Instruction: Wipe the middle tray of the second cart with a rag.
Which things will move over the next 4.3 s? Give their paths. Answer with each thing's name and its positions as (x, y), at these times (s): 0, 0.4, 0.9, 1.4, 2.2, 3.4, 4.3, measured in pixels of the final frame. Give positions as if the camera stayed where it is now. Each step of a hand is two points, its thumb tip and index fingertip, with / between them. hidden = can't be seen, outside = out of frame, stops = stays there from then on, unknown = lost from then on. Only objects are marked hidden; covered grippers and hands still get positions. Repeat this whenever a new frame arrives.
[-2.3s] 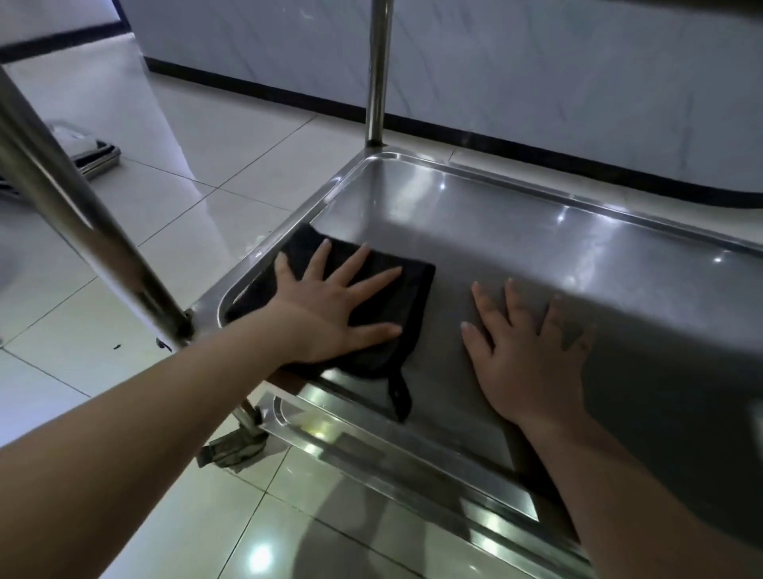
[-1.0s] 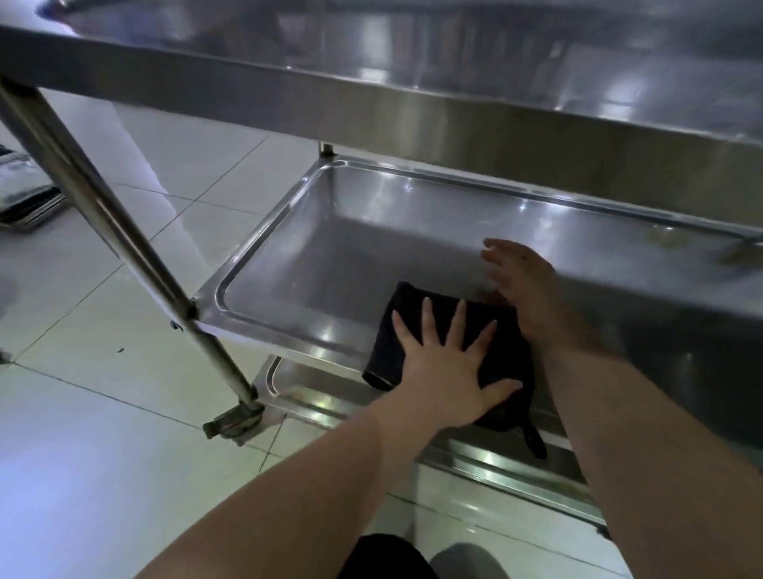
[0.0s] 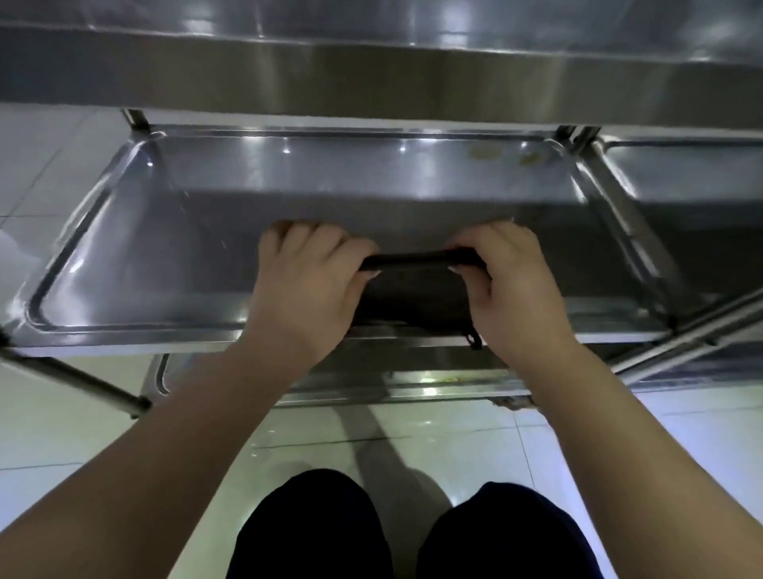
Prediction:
black rag with hanging loop: (411, 286) (507, 451) (480, 362) (513, 355) (495, 358) (482, 309) (511, 351)
left hand: (359, 265)/(362, 252) (478, 424)/(478, 408) (449, 347)/(449, 326) (395, 348)/(391, 323) (387, 342)/(390, 320) stops
right hand: (465, 262)/(453, 247) (567, 422)/(543, 408) (502, 346)/(507, 321) (494, 362)/(498, 336) (463, 361)/(472, 334) (454, 310)/(461, 288) (481, 354)/(493, 330)

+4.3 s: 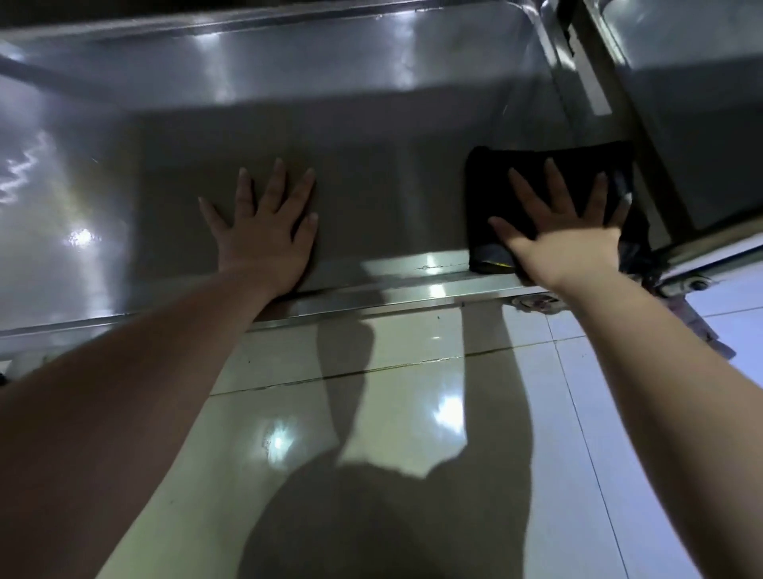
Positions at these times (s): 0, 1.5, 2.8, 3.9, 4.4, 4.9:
black rag with hanging loop: (554, 209) (285, 241) (248, 212) (260, 249) (55, 263) (112, 283)
left hand: (309, 212)/(306, 170) (348, 254)/(325, 194) (315, 219)/(295, 165) (330, 264)/(302, 198) (133, 259)/(104, 203) (182, 281)/(154, 224)
right hand: (495, 221)/(518, 174) (385, 229)/(395, 187) (345, 195)/(354, 152) (354, 192)/(359, 152) (313, 202)/(325, 161) (194, 222)/(194, 184)

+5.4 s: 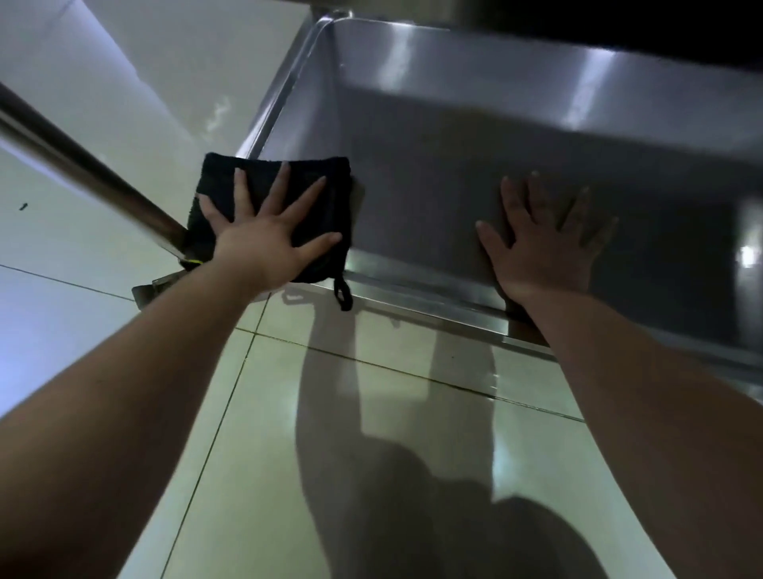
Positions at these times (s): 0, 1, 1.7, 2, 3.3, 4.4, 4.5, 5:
black rag with hanging loop: (272, 217) (353, 129) (378, 243) (448, 179) (501, 247) (648, 223) (658, 278) (676, 317)
left hand: (337, 232)/(318, 175) (415, 146)/(400, 98) (446, 272)/(438, 206) (519, 198)/(504, 144) (572, 285)/(566, 218) (736, 258)/(713, 196) (751, 325)/(728, 251) (573, 251)/(586, 203)
right hand: (484, 220)/(512, 179) (502, 229)/(520, 183) (525, 242)/(525, 195) (584, 253)/(600, 201) (599, 245)/(612, 200) (758, 282)/outside outside (599, 316)/(604, 259)

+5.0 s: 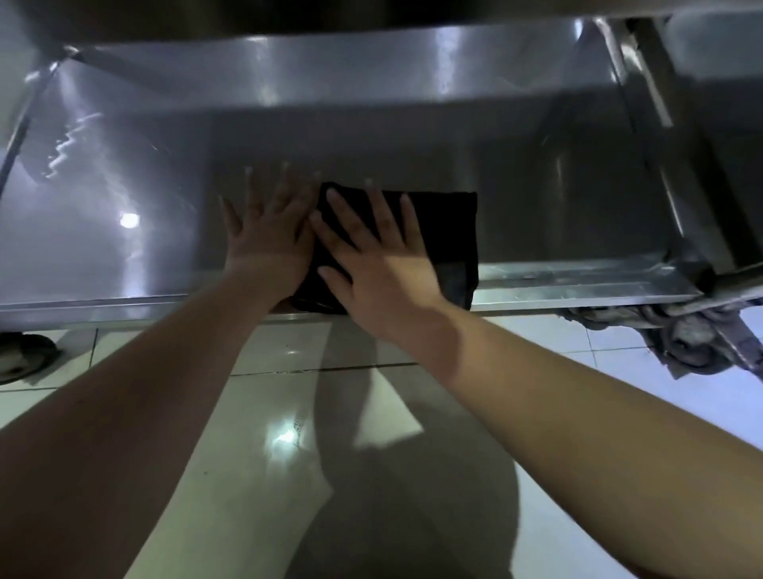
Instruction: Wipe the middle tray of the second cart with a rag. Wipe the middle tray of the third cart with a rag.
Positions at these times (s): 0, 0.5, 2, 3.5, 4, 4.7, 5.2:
black rag with hanging loop: (393, 248) (628, 229) (463, 280) hidden hidden hidden hidden
left hand: (307, 216)/(307, 171) (374, 220)/(373, 178) (408, 230)/(400, 213) unknown
right hand: (324, 268)/(319, 217) (559, 235)/(571, 186) (500, 232)/(500, 218) unknown

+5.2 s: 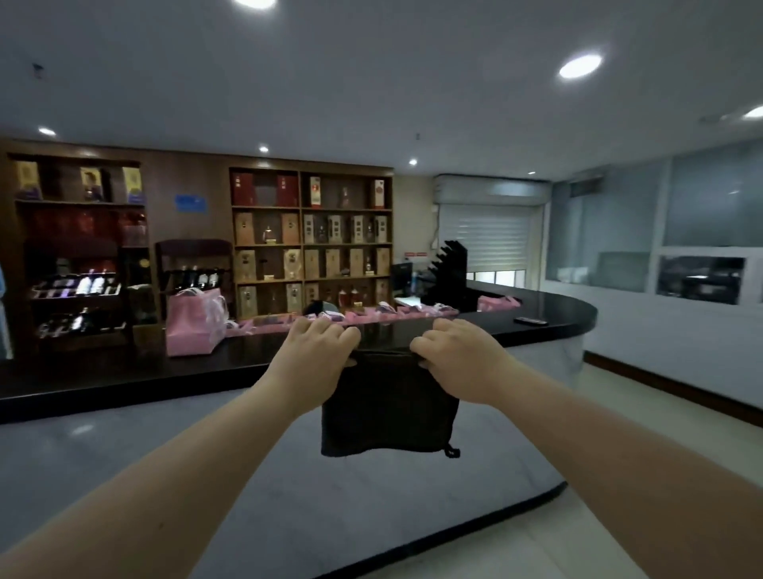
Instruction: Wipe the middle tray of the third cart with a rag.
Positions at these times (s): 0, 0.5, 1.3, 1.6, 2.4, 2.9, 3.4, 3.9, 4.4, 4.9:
black rag with hanging loop: (389, 401) (485, 311) (673, 337) (744, 395) outside outside outside outside outside outside
left hand: (350, 356)/(351, 344) (468, 286)/(468, 280) (666, 306)/(666, 303) (736, 369)/(739, 368) outside outside outside outside outside outside
right hand: (422, 359)/(416, 352) (509, 290)/(509, 287) (708, 318)/(716, 314) outside outside outside outside outside outside outside

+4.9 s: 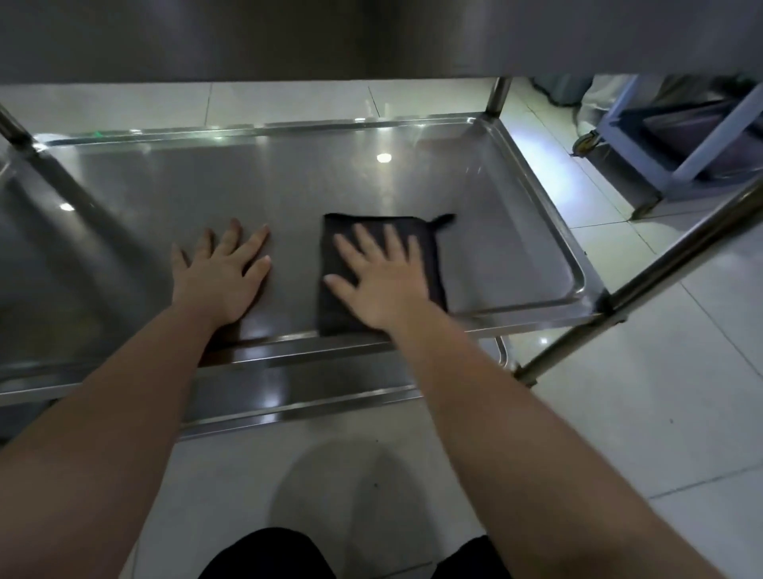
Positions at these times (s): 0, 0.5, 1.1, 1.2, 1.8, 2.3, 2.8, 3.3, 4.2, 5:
black rag with hanging loop: (379, 275) (544, 262) (535, 261) (533, 261) (530, 265) (266, 296) (122, 301) (199, 296) outside (160, 312)
left hand: (266, 258)/(263, 226) (271, 258)/(266, 229) (267, 257)/(264, 228) (270, 258)/(266, 228) (270, 256)/(266, 227) (219, 234)/(224, 208) (177, 294)/(155, 250) (254, 302)/(236, 252) (66, 309)/(36, 270) (223, 317)/(204, 269)
right hand: (331, 275)/(343, 233) (498, 258)/(513, 224) (489, 259)/(501, 223) (486, 256)/(501, 222) (485, 265)/(498, 227) (265, 267)/(274, 232) (310, 290)/(325, 249) (308, 290)/(325, 246) (209, 290)/(234, 246) (222, 291)/(239, 251)

